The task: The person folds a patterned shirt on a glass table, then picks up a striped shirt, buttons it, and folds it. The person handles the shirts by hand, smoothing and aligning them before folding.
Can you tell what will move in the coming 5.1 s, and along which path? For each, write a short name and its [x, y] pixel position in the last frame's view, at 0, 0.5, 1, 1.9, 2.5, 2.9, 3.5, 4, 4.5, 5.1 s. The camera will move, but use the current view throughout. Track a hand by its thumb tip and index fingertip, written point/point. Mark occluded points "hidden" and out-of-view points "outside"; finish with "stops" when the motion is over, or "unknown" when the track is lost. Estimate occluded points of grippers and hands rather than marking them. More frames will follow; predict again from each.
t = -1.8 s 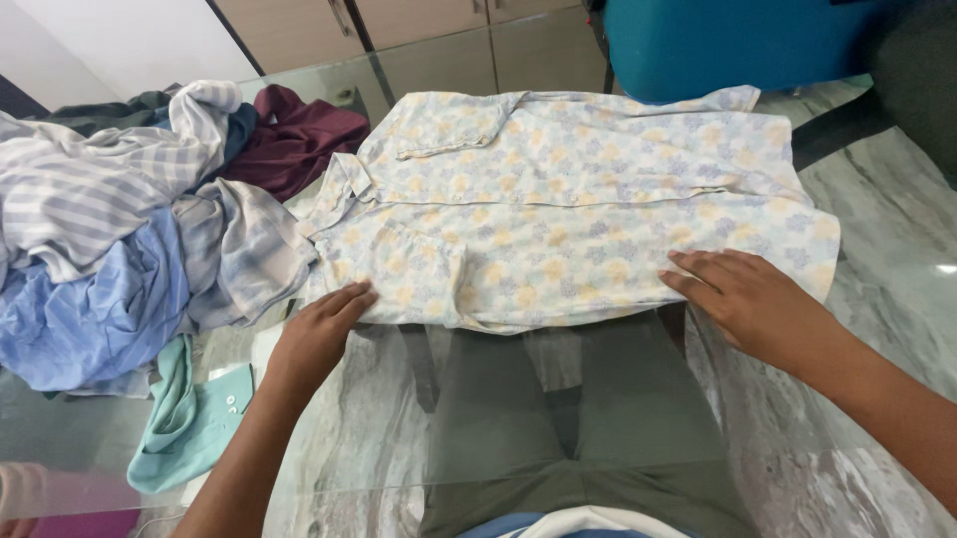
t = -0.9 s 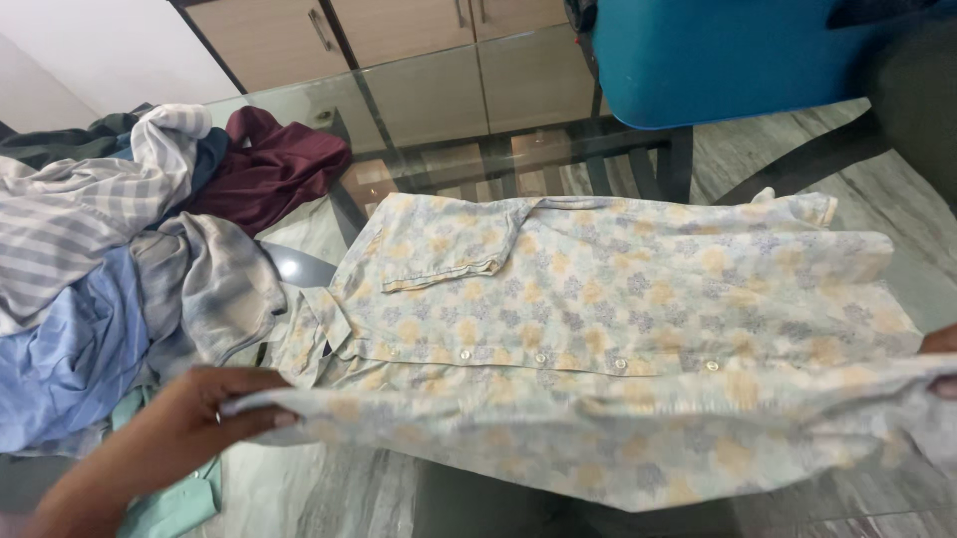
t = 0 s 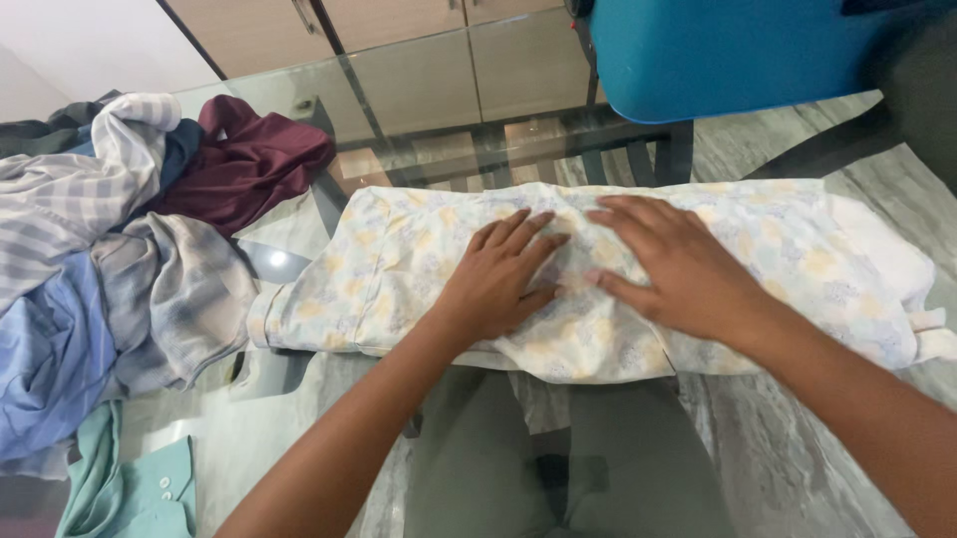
white floral patterned shirt: [583, 281] [555, 270] [543, 270] [536, 269] [554, 271] [542, 265] [533, 273] [546, 277] [588, 271] [598, 274]
left hand: [551, 289]/[554, 236] [527, 281]/[525, 235] [513, 276]/[513, 230] [511, 274]/[510, 230] [504, 280]/[493, 230] [392, 280]/[369, 242] [285, 308]/[292, 310] [329, 261]/[317, 247] [483, 318]/[487, 247] [497, 300]/[471, 230]
right hand: [601, 276]/[605, 215] [739, 350]/[738, 319] [871, 278]/[882, 275] [785, 269]/[824, 215] [465, 256]/[476, 201] [455, 279]/[464, 222] [449, 295]/[454, 237] [458, 235]/[445, 217] [582, 160]/[494, 187] [500, 199]/[499, 186]

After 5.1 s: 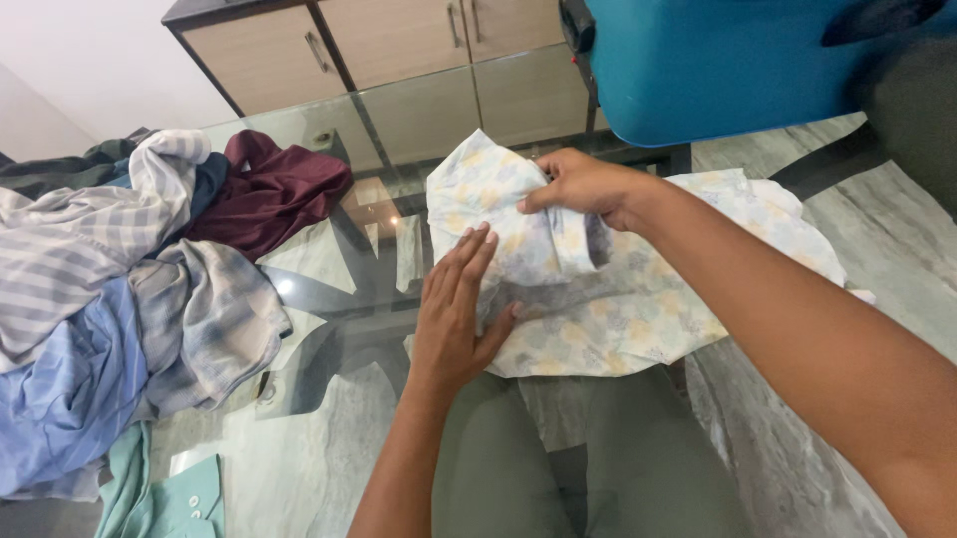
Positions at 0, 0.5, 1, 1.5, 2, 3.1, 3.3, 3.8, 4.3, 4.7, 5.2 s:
white floral patterned shirt: [613, 276] [672, 268] [619, 267] [545, 296] [535, 290] [547, 274] [540, 271] [579, 237] [598, 256] [595, 253] [608, 277]
left hand: [518, 304]/[492, 238] [534, 312]/[521, 250] [537, 322]/[519, 325] [508, 308]/[485, 259] [493, 298]/[448, 246] [383, 254]/[360, 240] [366, 252]/[370, 231] [585, 363]/[587, 292] [567, 301]/[571, 269] [562, 223]/[499, 201] [587, 244]/[603, 240]
right hand: [516, 209]/[513, 197] [770, 227]/[791, 158] [665, 259]/[684, 212] [506, 253]/[498, 207] [501, 293]/[500, 234] [413, 326]/[445, 280] [441, 300]/[444, 273] [589, 196]/[581, 171] [566, 262]/[559, 204] [585, 237]/[598, 195] [607, 240]/[635, 191]

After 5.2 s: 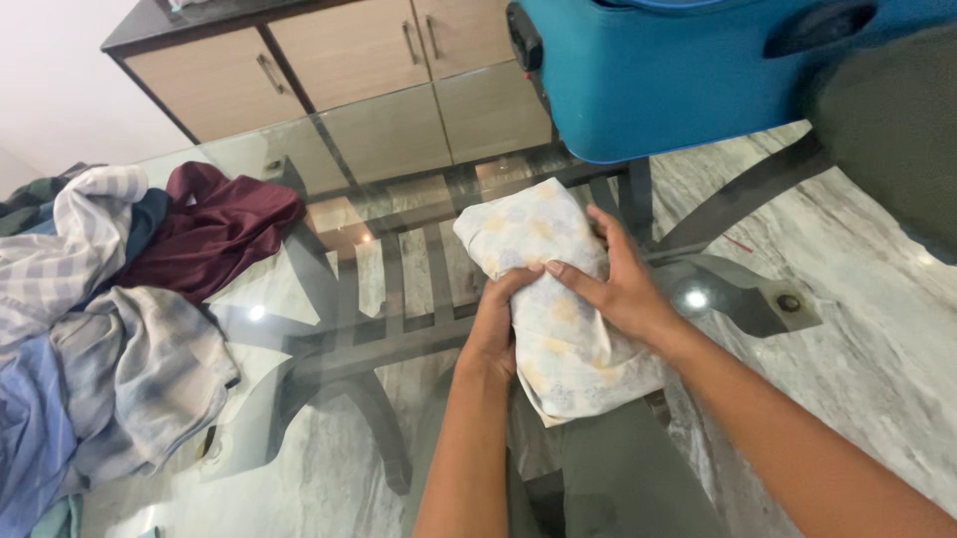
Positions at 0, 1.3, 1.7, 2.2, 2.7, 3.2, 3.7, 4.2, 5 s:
grey and white striped shirt: [45, 269] [45, 269] [45, 269] [45, 269] outside outside outside [295, 365] [264, 311]
left hand: [537, 267]/[556, 261] [784, 390]/[801, 346] [607, 281]/[614, 259] [241, 320]/[239, 299] [11, 309]/outside outside [235, 313]/[236, 318] [460, 380]/[440, 330] [288, 308]/[283, 308]

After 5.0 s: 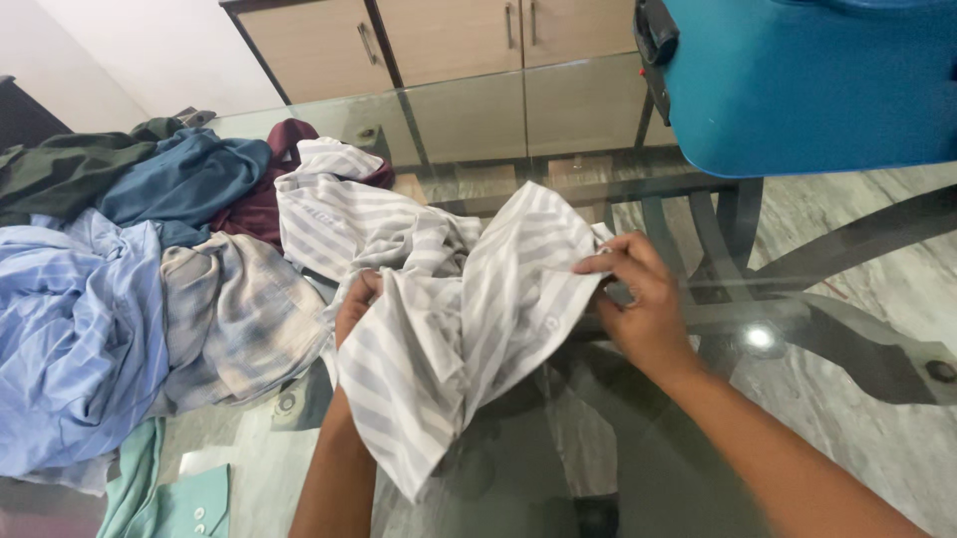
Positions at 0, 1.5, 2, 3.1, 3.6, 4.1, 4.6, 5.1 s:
grey and white striped shirt: [456, 299] [459, 298] [492, 272] [458, 280] [478, 282] [465, 283] [410, 358] [463, 403]
left hand: [392, 285]/[387, 284] [466, 345]/[456, 310] [404, 329]/[394, 262] [286, 277]/[297, 252] [448, 349]/[449, 326] [407, 325]/[409, 302] [323, 285]/[333, 284] [353, 302]/[329, 291]
right hand: [593, 292]/[578, 268] [517, 391]/[512, 371] [777, 182]/[749, 175] [531, 346]/[548, 322] [584, 274]/[591, 295] [687, 202]/[667, 228] [608, 517]/[597, 513] [392, 281]/[366, 228]

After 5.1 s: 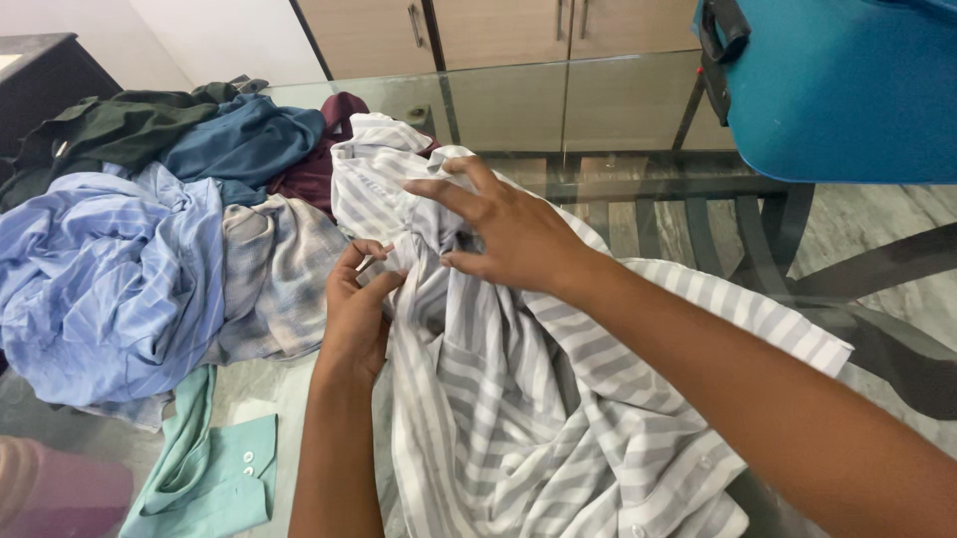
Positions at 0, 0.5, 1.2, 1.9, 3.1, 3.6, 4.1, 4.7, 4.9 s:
grey and white striped shirt: [546, 374] [553, 354] [542, 368] [560, 336] [587, 337] [581, 340] [587, 322] [587, 279] [595, 277]
left hand: [400, 280]/[380, 266] [329, 275]/[337, 239] [394, 263]/[363, 218] [341, 247]/[324, 236] [322, 250]/[312, 260] [390, 282]/[398, 270] [545, 309]/[537, 258] [533, 246]/[518, 209] [598, 326]/[576, 314]
right hand: [447, 259]/[426, 206] [616, 265]/[599, 253] [399, 289]/[397, 266] [601, 200]/[606, 166] [870, 135]/[879, 110] [786, 219]/[759, 181] [741, 270]/[712, 240] [668, 425]/[641, 365] [709, 365]/[684, 343]

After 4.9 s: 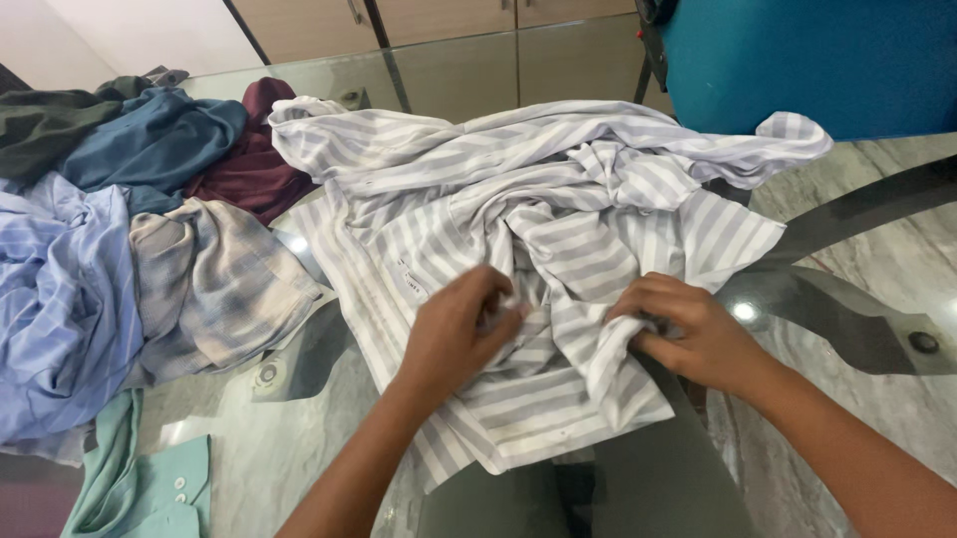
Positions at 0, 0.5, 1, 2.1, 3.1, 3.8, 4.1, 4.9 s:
grey and white striped shirt: [523, 262] [540, 259] [543, 248] [516, 237] [520, 217] [521, 215] [541, 218] [532, 227]
left hand: [524, 312]/[503, 301] [592, 429]/[612, 390] [392, 293]/[391, 241] [351, 250]/[333, 218] [418, 228]/[424, 215] [422, 226]/[424, 202] [426, 223]/[421, 191] [553, 328]/[578, 278]
right hand: [640, 343]/[615, 322] [761, 238]/[745, 269] [748, 262]/[764, 242] [630, 234]/[645, 228] [589, 235]/[580, 224] [641, 202]/[642, 156] [589, 260]/[601, 242] [615, 264]/[576, 249]

